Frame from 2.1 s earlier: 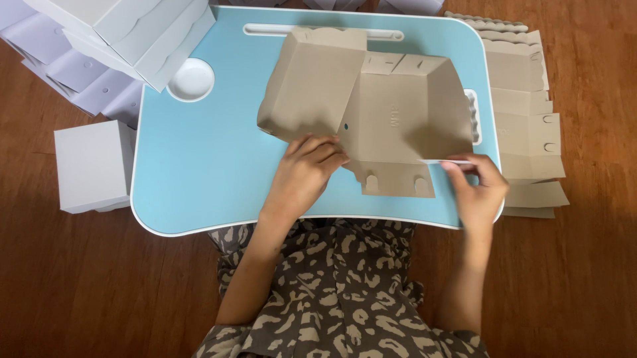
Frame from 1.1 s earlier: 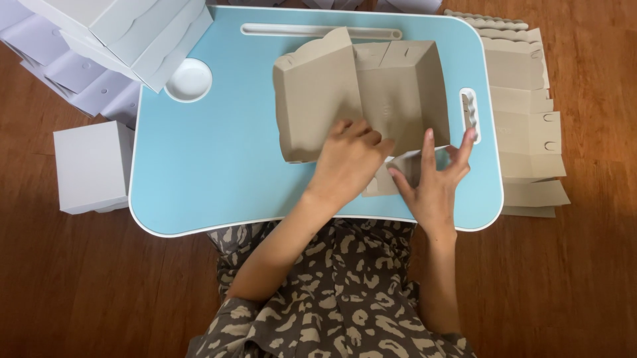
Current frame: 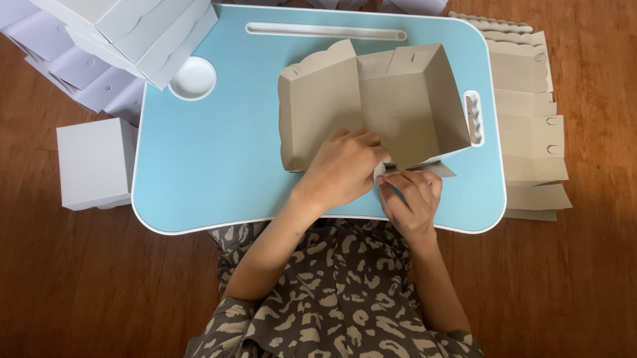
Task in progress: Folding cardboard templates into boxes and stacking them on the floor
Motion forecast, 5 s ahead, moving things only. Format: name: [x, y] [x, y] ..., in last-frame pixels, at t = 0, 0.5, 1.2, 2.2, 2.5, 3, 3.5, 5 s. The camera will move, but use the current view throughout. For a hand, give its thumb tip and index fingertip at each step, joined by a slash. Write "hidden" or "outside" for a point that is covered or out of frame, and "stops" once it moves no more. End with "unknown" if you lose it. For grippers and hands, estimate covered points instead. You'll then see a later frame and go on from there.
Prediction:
white folding box with brown interior: [370, 109] [367, 106] [344, 113] [323, 123] [335, 123] [338, 136] [324, 151] [342, 180]
left hand: [367, 168]/[380, 167] [363, 175]/[376, 166] [392, 162]/[416, 143] [370, 195]/[386, 194] [348, 214]/[366, 211] [263, 124]/[237, 86] [260, 112]/[248, 97] [270, 198]/[289, 187]
right hand: [383, 176]/[382, 188] [384, 170]/[392, 171] [411, 178]/[407, 177] [388, 188]/[390, 188] [372, 213]/[389, 179] [466, 76]/[453, 69] [355, 83]/[347, 64] [423, 187]/[415, 172]

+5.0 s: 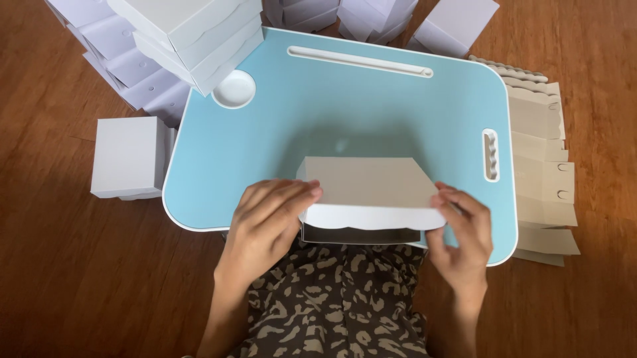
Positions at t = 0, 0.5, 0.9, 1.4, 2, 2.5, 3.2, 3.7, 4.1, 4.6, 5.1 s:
white folding box with brown interior: [366, 197] [361, 195] [357, 188] [358, 177] [330, 164] [165, 142] [101, 145] [62, 122] [72, 123] stops
closed white cardboard box: [179, 22] [179, 22] [179, 22] [179, 22] [179, 22] [179, 22] [179, 22] [179, 22] outside outside outside
left hand: [298, 205]/[320, 196] [293, 227]/[312, 215] [299, 225]/[310, 212] [308, 226]/[302, 216] [282, 206]/[257, 151] [119, 196]/[110, 169] [95, 169]/[113, 185] [73, 130]/[7, 145] [125, 7]/outside outside outside
right hand: [440, 213]/[434, 197] [419, 237]/[419, 219] [393, 234]/[409, 215] [370, 231]/[391, 205] [372, 195]/[387, 184] [266, 151]/[258, 128] [236, 166]/[228, 152] [287, 104]/[281, 104] outside outside outside

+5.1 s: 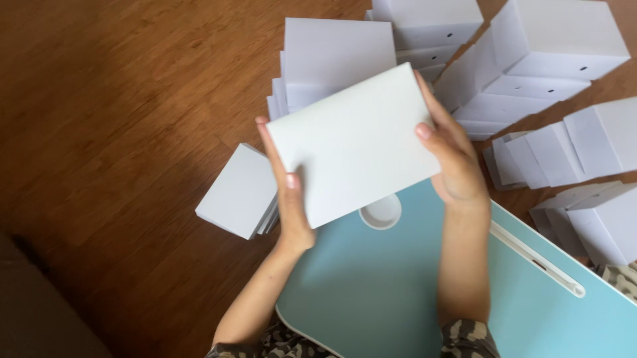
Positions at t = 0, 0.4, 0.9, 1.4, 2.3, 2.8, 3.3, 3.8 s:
closed white cardboard box: [350, 144] [227, 167] [225, 190] [233, 188] [243, 191] [243, 191] [243, 191] hidden
closed white cardboard box: [358, 165] [358, 165] [358, 165] [358, 165] [385, 152] [382, 161] [285, 166] [216, 183]
left hand: [286, 173]/[259, 123] [162, 214]/[138, 170] [180, 225]/[158, 209] [196, 222]/[168, 213] [345, 171]/[311, 143] [350, 179]/[327, 149] [216, 242]/[188, 180] [174, 232]/[130, 218]
right hand: [415, 128]/[413, 76] [270, 127]/[257, 98] [244, 145]/[233, 134] [252, 150]/[253, 131] [477, 133]/[468, 115] [429, 154]/[421, 122] [342, 154]/[331, 103] [240, 151]/[218, 116]

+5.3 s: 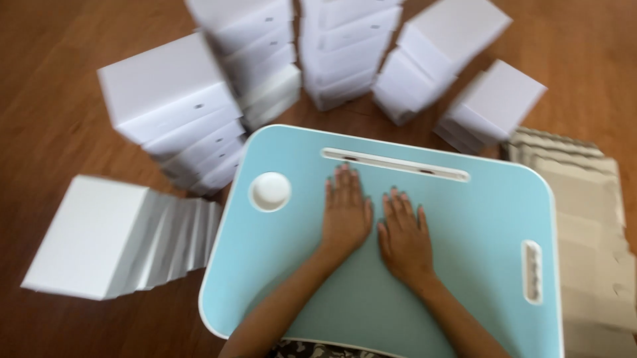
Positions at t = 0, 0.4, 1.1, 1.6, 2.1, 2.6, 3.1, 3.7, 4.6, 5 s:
flat brown cardboard box template: [589, 249] [589, 249] [589, 249] [578, 208] [625, 193] outside outside [406, 241] [343, 190] [345, 166]
left hand: [369, 199]/[356, 172] [466, 205]/[481, 186] [502, 232]/[508, 221] [487, 249]/[498, 241] [511, 239]/[518, 224] [522, 147]/[527, 149] [447, 116]/[463, 115] [332, 121]/[353, 109] [302, 118]/[321, 109] [318, 119]/[331, 113]
right hand: [379, 224]/[385, 197] [461, 214]/[464, 190] [497, 214]/[504, 207] [483, 215]/[481, 217] [563, 210]/[558, 216] [565, 176]/[563, 172] [499, 198]/[508, 172] [435, 139]/[429, 123] [420, 125]/[375, 110] [390, 120]/[359, 119]

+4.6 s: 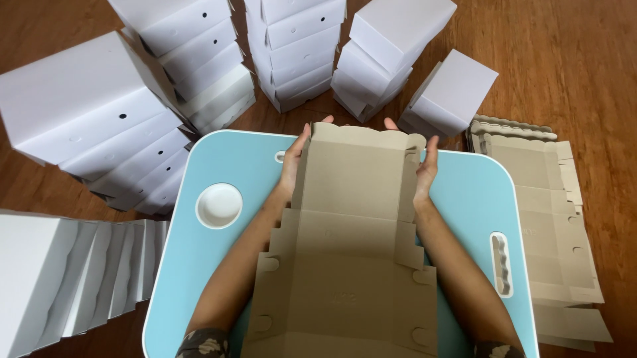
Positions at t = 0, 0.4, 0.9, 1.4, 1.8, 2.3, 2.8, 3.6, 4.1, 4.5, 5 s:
left hand: [309, 127]/[330, 116] [326, 128]/[340, 121] [326, 136]/[335, 122] [314, 127]/[337, 120] [320, 130]/[327, 113] [318, 127]/[335, 115] [329, 137]/[334, 122] [319, 151]/[322, 124] [307, 137]/[321, 134] [322, 150]/[315, 119] [326, 151]/[326, 128]
right hand: [437, 137]/[389, 119] [405, 131]/[371, 128] [395, 136]/[375, 132] [392, 141]/[377, 135] [409, 129]/[376, 135] [394, 137]/[379, 133] [393, 148]/[384, 136] [393, 156]/[385, 129] [396, 153]/[390, 146] [404, 146]/[391, 150] [382, 153]/[383, 141]

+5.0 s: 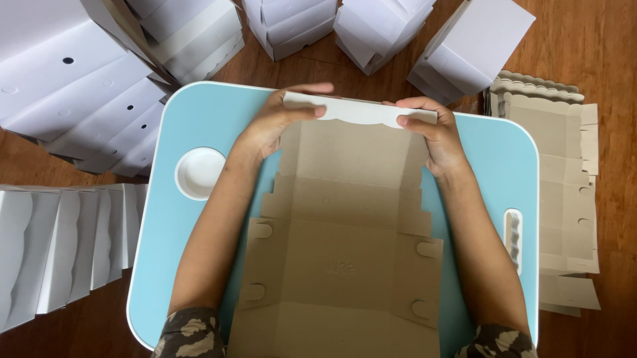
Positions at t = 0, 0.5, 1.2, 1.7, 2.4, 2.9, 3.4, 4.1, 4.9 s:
flat brown cardboard box template: [344, 224] [335, 241] [356, 227] [357, 228] [352, 218] [341, 216] [351, 200] [354, 191] [360, 188]
left hand: [328, 117]/[329, 86] [338, 131]/[337, 117] [323, 103]/[323, 92] [324, 107]/[327, 95] [287, 66]/[315, 87] [286, 72]/[322, 71] [292, 73]/[339, 90] [323, 110]/[321, 93] [321, 126]/[331, 101]
right hand: [394, 120]/[396, 104] [395, 136]/[389, 125] [407, 126]/[402, 117] [412, 114]/[398, 99] [450, 105]/[410, 82] [418, 116]/[400, 107] [429, 96]/[419, 90] [406, 143]/[396, 98] [405, 124]/[398, 104]

